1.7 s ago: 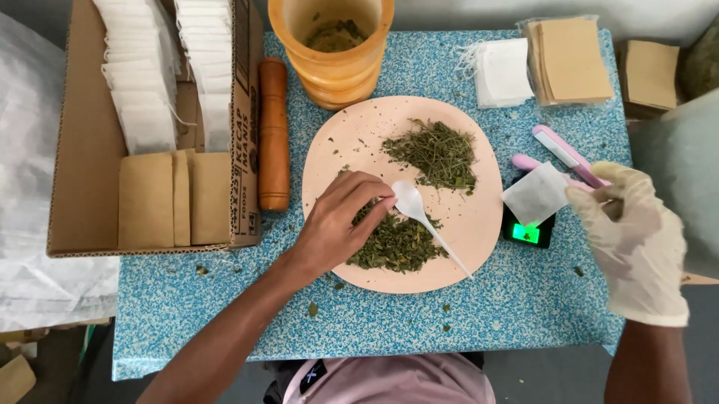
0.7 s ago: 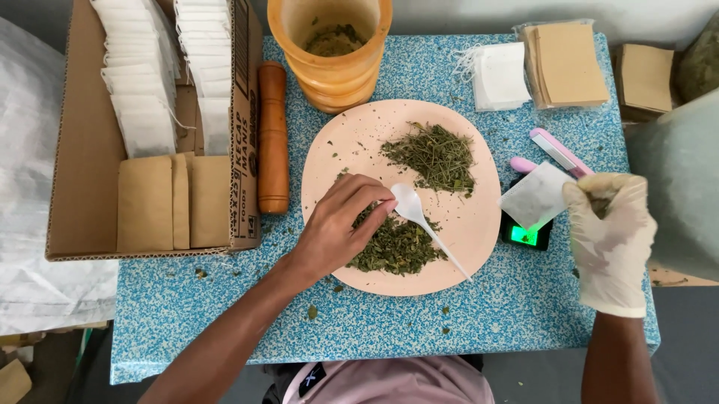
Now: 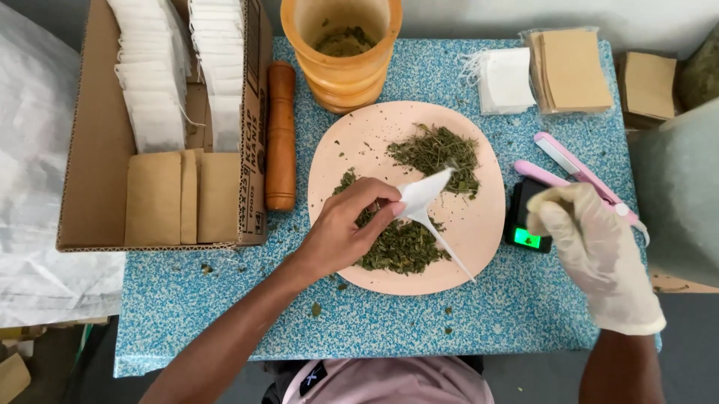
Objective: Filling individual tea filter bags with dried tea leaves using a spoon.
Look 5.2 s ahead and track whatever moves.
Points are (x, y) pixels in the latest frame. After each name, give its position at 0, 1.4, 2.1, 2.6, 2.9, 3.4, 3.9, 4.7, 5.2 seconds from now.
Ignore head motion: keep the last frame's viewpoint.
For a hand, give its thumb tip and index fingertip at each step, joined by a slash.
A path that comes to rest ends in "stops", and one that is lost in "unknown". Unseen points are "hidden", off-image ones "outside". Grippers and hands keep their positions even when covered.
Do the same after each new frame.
filled white tea filter bag: (422, 192) (395, 163) (391, 152) (313, 129) (181, 88) (209, 106) (223, 118) (226, 121) (227, 124)
left hand: (395, 211)/(399, 204) (376, 181)/(378, 178) (384, 164)/(379, 173) (307, 152)/(309, 143) (182, 97)/(167, 111) (225, 133)/(196, 77) (232, 148)/(205, 88) (235, 153)/(218, 86) (230, 150)/(207, 84)
right hand: (551, 210)/(534, 215) (412, 168)/(420, 133) (382, 136)/(391, 113) (308, 131)/(348, 158) (184, 71)/(179, 67) (201, 78)/(209, 71) (208, 84)/(218, 80) (220, 85)/(231, 87) (215, 90)/(224, 92)

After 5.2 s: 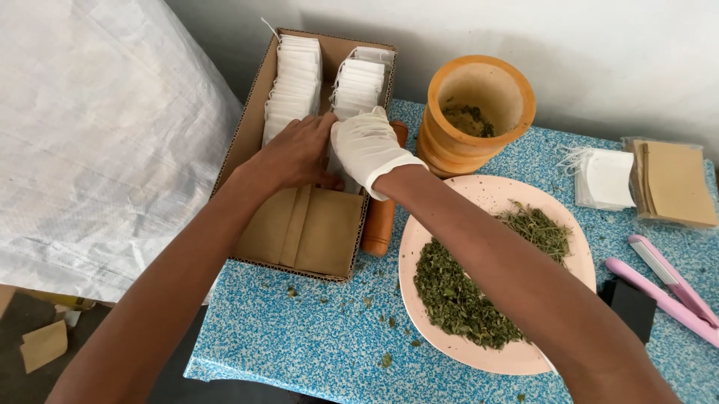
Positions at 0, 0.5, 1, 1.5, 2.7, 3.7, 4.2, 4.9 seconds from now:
filled white tea filter bag: (339, 166) (337, 162) (339, 160) (339, 156) (349, 138) stops
stack of brown paper pouches: (298, 228) (298, 228) (298, 228) (298, 228) (298, 228) (298, 228) (295, 233) (273, 227)
left hand: (337, 189)/(335, 131) (343, 170)/(334, 122) (343, 174)/(338, 120) (334, 179)/(334, 130) (343, 167)/(342, 107) (334, 165)/(334, 124) (342, 192)/(343, 193) (317, 178)/(315, 180)
right hand: (338, 136)/(345, 139) (336, 133)/(343, 135) (343, 129)/(349, 130) (344, 120)/(351, 121) (370, 130)/(373, 94) (368, 134)/(376, 116) (358, 143)/(369, 127) (332, 178)/(333, 177)

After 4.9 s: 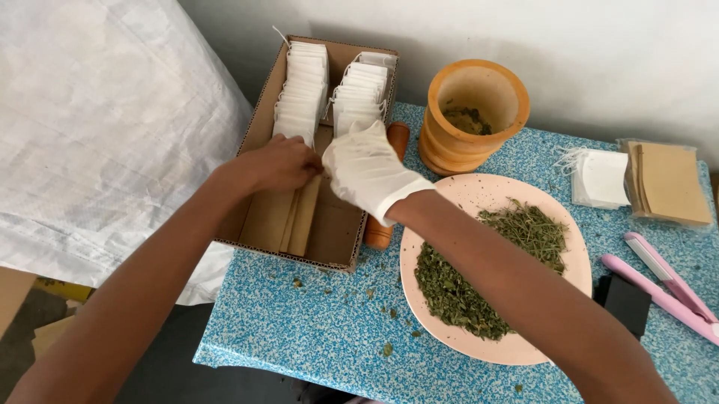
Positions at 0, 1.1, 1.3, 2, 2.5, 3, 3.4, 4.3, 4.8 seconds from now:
white drawstring tea filter bag: (602, 177) (602, 177) (602, 177) (602, 177) (602, 177) (603, 168) (604, 167) (611, 166) (636, 180)
stack of brown paper pouches: (281, 217) (248, 212) (253, 212) (260, 199) stops
left hand: (323, 173)/(321, 175) (285, 147)/(288, 147) (285, 151)/(284, 149) (464, 183)/(464, 182) (568, 192)/(568, 185) (574, 197)/(594, 180) (571, 202)/(595, 182) (587, 195)/(602, 187) (597, 195)/(613, 165)
right hand: (337, 172)/(338, 172) (271, 211)/(255, 177) (287, 212)/(270, 183) (464, 200)/(461, 184) (588, 188)/(599, 171) (588, 187)/(589, 190) (594, 184)/(594, 188) (612, 186)/(601, 186) (658, 186)/(656, 180)

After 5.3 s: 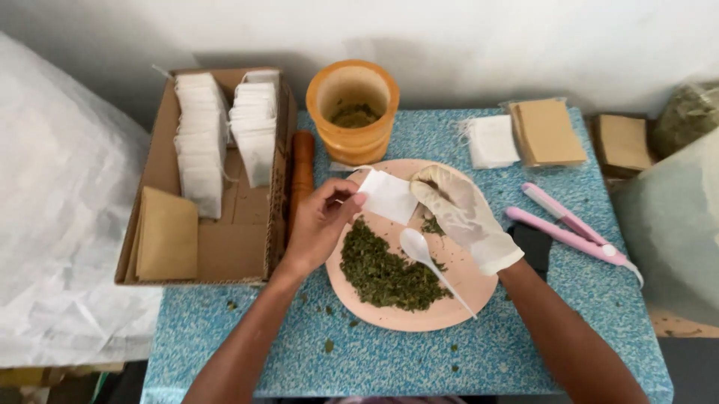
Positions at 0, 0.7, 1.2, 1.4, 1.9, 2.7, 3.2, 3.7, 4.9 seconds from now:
white drawstring tea filter bag: (389, 196) (392, 217) (393, 216) (393, 214) (388, 213) (381, 213) (403, 223) (399, 231) (389, 229)
left hand: (360, 198)/(359, 192) (389, 238)/(391, 234) (391, 237)/(393, 234) (385, 231)/(389, 225) (392, 228)/(396, 223) (399, 235)/(402, 232) (402, 225)/(408, 213) (398, 232)/(403, 220) (385, 221)/(391, 213)
right hand: (411, 186)/(405, 186) (393, 227)/(401, 225) (390, 229)/(396, 225) (389, 230)/(394, 225) (389, 233)/(399, 230) (403, 219)/(406, 212) (386, 214)/(384, 212) (410, 230)/(409, 222) (401, 223)/(412, 214)

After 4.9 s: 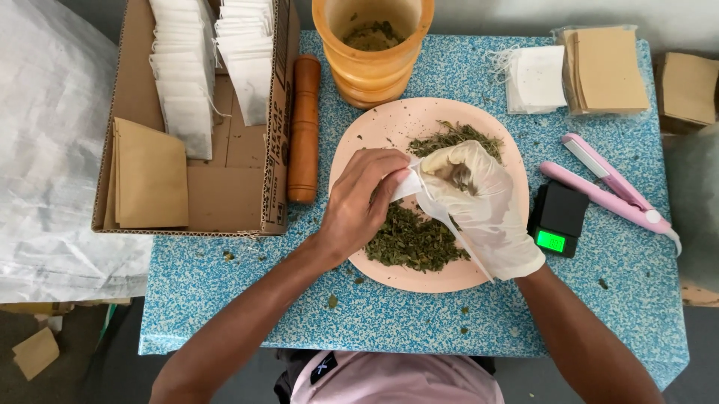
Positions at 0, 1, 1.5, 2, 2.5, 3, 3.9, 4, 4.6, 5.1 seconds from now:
white drawstring tea filter bag: (409, 183) (416, 197) (410, 191) (404, 182) (408, 184) (410, 191) (416, 198) (416, 202) (418, 200) (421, 206)
left hand: (404, 172)/(411, 163) (413, 184)/(425, 181) (402, 177)/(413, 176) (412, 183)/(415, 155) (428, 210)/(420, 144) (428, 207)/(433, 153) (429, 217)/(444, 170) (431, 223)/(444, 174) (430, 219)/(441, 171) (435, 227)/(445, 180)
right hand: (421, 175)/(436, 165) (435, 162)/(434, 159) (446, 159)/(439, 156) (435, 176)/(432, 172) (441, 187)/(427, 176) (428, 192)/(424, 173) (418, 221)/(414, 197) (416, 224)/(411, 197) (427, 222)/(424, 204) (432, 222)/(441, 214)

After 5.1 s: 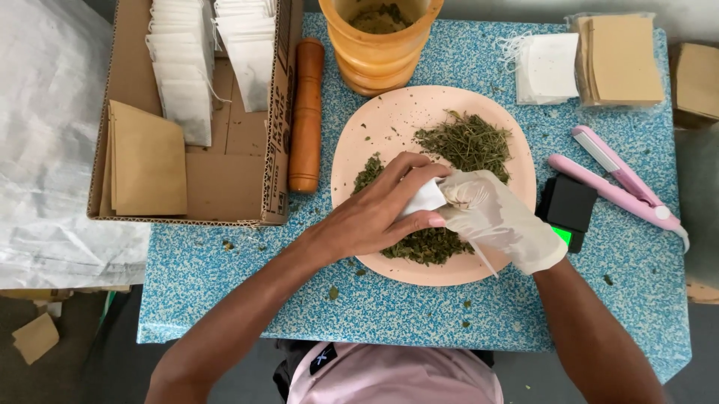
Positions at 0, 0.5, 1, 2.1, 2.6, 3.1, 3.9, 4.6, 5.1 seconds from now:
white drawstring tea filter bag: (426, 198) (420, 189) (403, 170) (390, 157) (387, 161) (391, 165) (407, 188) (403, 181) (386, 167)
white plastic spoon: (473, 245) (473, 245) (473, 245) (463, 160) (519, 169) (478, 184) (500, 153) (476, 186) (466, 164)
left hand: (441, 219)/(453, 171) (437, 212)/(442, 164) (422, 195)/(418, 138) (405, 173)/(401, 127) (400, 177)/(399, 130) (407, 181)/(402, 130) (424, 214)/(422, 152) (421, 202)/(418, 149) (407, 185)/(399, 126)
right hand: (436, 214)/(445, 206) (434, 204)/(433, 198) (456, 215)/(463, 205) (464, 189)/(452, 157) (530, 151)/(503, 162) (492, 163)/(465, 182) (529, 127)/(497, 143) (476, 191)/(454, 183) (486, 153)/(466, 160)

